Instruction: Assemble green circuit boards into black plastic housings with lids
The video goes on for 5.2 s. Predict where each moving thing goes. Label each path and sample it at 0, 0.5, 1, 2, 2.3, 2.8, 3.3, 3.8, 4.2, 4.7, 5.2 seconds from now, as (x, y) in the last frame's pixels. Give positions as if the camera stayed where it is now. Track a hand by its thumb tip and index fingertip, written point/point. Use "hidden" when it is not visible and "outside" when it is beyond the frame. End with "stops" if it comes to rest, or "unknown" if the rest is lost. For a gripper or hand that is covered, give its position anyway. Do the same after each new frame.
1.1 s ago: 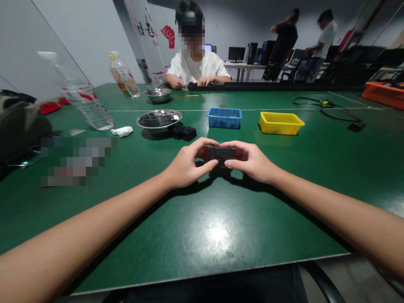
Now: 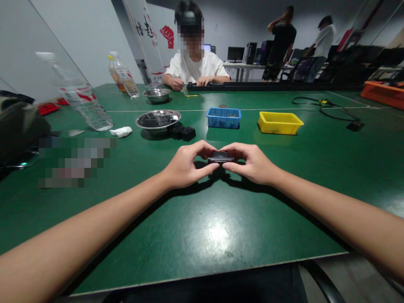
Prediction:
assembled black plastic housing: (221, 158) (220, 158) (218, 157) (220, 155) (211, 162) (219, 146) (197, 128) stops
steel bowl of black housings: (158, 121) (158, 121) (158, 121) (158, 121) (158, 121) (158, 121) (158, 121) (156, 120) (157, 122) (171, 122) (211, 145)
left hand: (219, 165)/(218, 155) (218, 166)/(220, 151) (218, 166)/(220, 152) (220, 165)/(218, 152) (213, 165)/(215, 159) (203, 163)/(194, 168) (196, 159)/(187, 164) (162, 137)/(159, 133) (155, 138)/(153, 137) (158, 141)/(161, 139) (188, 158)/(193, 160)
right hand: (222, 168)/(217, 156) (222, 167)/(219, 150) (222, 166)/(220, 149) (222, 167)/(219, 150) (221, 164)/(218, 158) (221, 150)/(222, 147) (198, 134)/(198, 132) (210, 142)/(207, 145) (220, 146)/(218, 150) (228, 141)/(224, 139) (220, 156)/(220, 147)

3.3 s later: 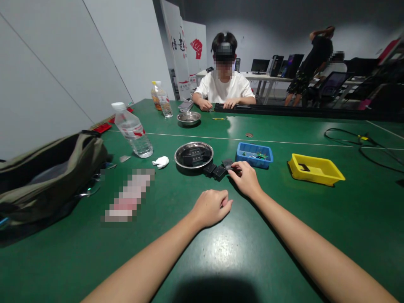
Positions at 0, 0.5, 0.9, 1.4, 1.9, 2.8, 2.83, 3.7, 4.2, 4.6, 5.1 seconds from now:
steel bowl of black housings: (194, 157) (194, 155) (193, 155) (208, 160) (248, 197) (189, 156) (190, 157) (198, 157) stops
open black plastic housing: hidden hidden hidden hidden (260, 203) (257, 210) (256, 211) (253, 221) (250, 223) stops
blue plastic tray: (254, 156) (254, 156) (254, 156) (254, 156) (254, 156) (254, 156) (254, 156) (254, 156) (256, 158) (267, 182) (260, 187)
left hand: (229, 202)/(221, 208) (198, 173)/(196, 169) (191, 171)/(189, 169) (196, 180)/(199, 178) (225, 206)/(230, 209) (187, 169)/(184, 167) (188, 169)/(185, 167) (254, 235)/(251, 216) (249, 226)/(247, 215) (242, 202)/(244, 196) (245, 206)/(250, 196)
right hand: (230, 172)/(230, 169) (243, 185)/(240, 186) (254, 193)/(251, 196) (267, 197)/(262, 193) (257, 210)/(256, 199) (258, 201)/(254, 205) (258, 202)/(253, 207) (266, 187)/(262, 179) (264, 167)/(264, 165) (281, 198)/(280, 202) (279, 206)/(275, 207)

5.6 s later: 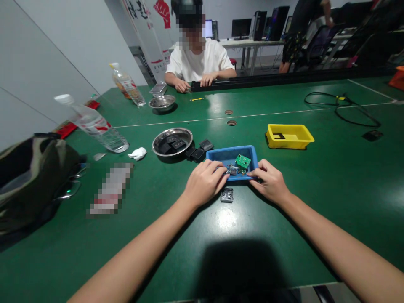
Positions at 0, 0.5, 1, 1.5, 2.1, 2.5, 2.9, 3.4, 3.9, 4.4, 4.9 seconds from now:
blue plastic tray: (232, 164) (236, 162) (234, 166) (236, 164) (238, 161) (236, 136) (228, 131) stops
green circuit board: (243, 162) (250, 163) hidden hidden (238, 141) (213, 177) (212, 179) (212, 183) (211, 186) (214, 186) (217, 186)
yellow plastic tray: (289, 136) (289, 136) (289, 136) (289, 136) (289, 136) (289, 136) (289, 136) (289, 138) (279, 134) (242, 153) (245, 153)
black plastic frame: hidden hidden hidden hidden hidden hidden hidden hidden (267, 139) (267, 139) (246, 143)
black plastic lid: hidden hidden hidden hidden hidden hidden hidden hidden (277, 142) (277, 142) (263, 152)
left hand: (227, 176)/(226, 171) (246, 169)/(244, 157) (238, 173)/(242, 168) (241, 169)/(244, 167) (235, 144)/(229, 149) (215, 181)/(211, 182) (214, 185)/(214, 184) (215, 187)/(218, 188) (214, 186)/(217, 184) (219, 177)/(223, 172) (250, 164)/(247, 163)
right hand: (251, 178)/(247, 179) (250, 176)/(249, 178) (248, 175)/(247, 178) (247, 173)/(248, 175) (249, 171)/(250, 172) (246, 144)/(246, 144) (237, 139)/(239, 130) (271, 145)/(278, 141) (268, 157)/(276, 154) (249, 177)/(250, 173) (248, 178)/(250, 174)

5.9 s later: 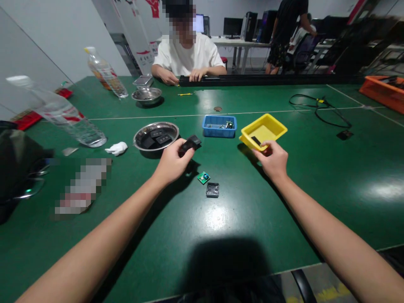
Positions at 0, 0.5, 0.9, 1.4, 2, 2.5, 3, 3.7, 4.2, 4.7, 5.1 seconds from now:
open black plastic housing: (213, 190) (213, 190) (215, 192) (234, 168) (231, 171) (230, 172) (231, 172) (230, 171) (230, 170) (238, 161) (242, 157)
green circuit board: (204, 178) (204, 178) (204, 178) (204, 178) (204, 178) (204, 178) (204, 178) (204, 178) (204, 178) (204, 176) (209, 166)
yellow plastic tray: (263, 132) (276, 134) stops
black plastic frame: (187, 148) (186, 175) (189, 176) (192, 177) (179, 181) (191, 175) (186, 175) (184, 174) (185, 165) stops
black plastic lid: (190, 146) (193, 174) (195, 176) (197, 178) (194, 178) (194, 176) (188, 176) (186, 174) (184, 165) stops
left hand: (195, 150)/(192, 153) (188, 176)/(192, 168) (205, 193)/(209, 180) (195, 181)/(198, 180) (181, 187)/(186, 169) (191, 186)/(200, 177) (189, 181)/(189, 171) (189, 181)/(190, 171) (207, 190)/(206, 170) (209, 183)/(208, 178) (212, 174)/(215, 165)
right hand: (253, 150)/(259, 149) (253, 147)/(255, 142) (215, 201)/(210, 188) (232, 173)/(230, 162) (231, 177)/(227, 167) (231, 177)/(227, 167) (231, 176)/(227, 167) (231, 176)/(227, 167) (232, 175)/(229, 166) (241, 161)/(233, 155) (244, 157)/(239, 153)

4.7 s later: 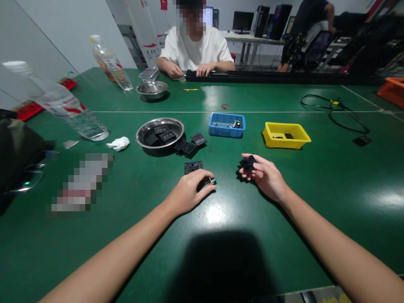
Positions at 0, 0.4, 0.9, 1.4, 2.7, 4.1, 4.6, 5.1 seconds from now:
open black plastic housing: (248, 164) (253, 160) (238, 166) (239, 165) hidden (233, 175) stops
green circuit board: (212, 181) (218, 169) (219, 170) (221, 171) hidden (219, 172) stops
black plastic frame: (193, 167) (193, 167) (193, 167) (193, 167) (199, 178) (205, 180) stops
black plastic lid: (194, 167) (194, 167) (194, 167) (194, 167) (199, 182) (205, 195) (205, 191) (204, 191)
left hand: (215, 187)/(214, 181) (218, 176)/(221, 167) (219, 175)/(224, 164) (212, 171)/(222, 165) (204, 182)/(204, 172) (206, 186)/(205, 185) (209, 190)/(209, 181) (208, 187)/(207, 181)
right hand: (251, 165)/(241, 157) (255, 160)/(248, 155) (239, 172)/(243, 164) (238, 172)/(233, 157) (214, 183)/(208, 178) (214, 189)/(207, 186) (214, 182)/(207, 180) (209, 191)/(208, 178)

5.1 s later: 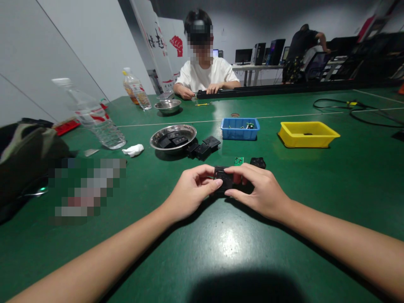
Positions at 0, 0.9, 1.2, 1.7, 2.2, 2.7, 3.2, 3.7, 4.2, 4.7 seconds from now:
open black plastic housing: (258, 162) (258, 162) (258, 162) (258, 162) (258, 162) (258, 162) (258, 162) (258, 162) (249, 173) (254, 160)
green circuit board: (239, 162) (239, 162) (239, 162) (239, 162) (239, 162) (239, 162) (239, 162) (239, 162) (235, 171) (234, 170)
black plastic frame: (223, 173) (219, 170) (220, 168) (222, 171) (225, 172) (225, 173) (225, 171) (207, 165) (211, 167) (212, 168)
black plastic lid: (223, 181) (223, 183) (226, 176) (224, 176) (225, 178) (225, 179) (225, 176) (207, 165) (211, 167) (212, 168)
left hand: (226, 183)/(224, 179) (222, 175)/(218, 180) (223, 180)/(220, 178) (224, 184)/(222, 178) (225, 186)/(222, 175) (223, 182)/(219, 179) (224, 183)/(222, 174) (202, 171)/(208, 166) (208, 179)/(211, 178) (215, 190)/(219, 186)
right hand: (227, 191)/(225, 175) (230, 182)/(231, 183) (229, 178)/(231, 178) (229, 181)/(232, 174) (228, 184)/(232, 180) (225, 187)/(232, 182) (228, 184)/(230, 178) (244, 168)/(239, 155) (240, 177)/(231, 168) (249, 165)/(247, 150)

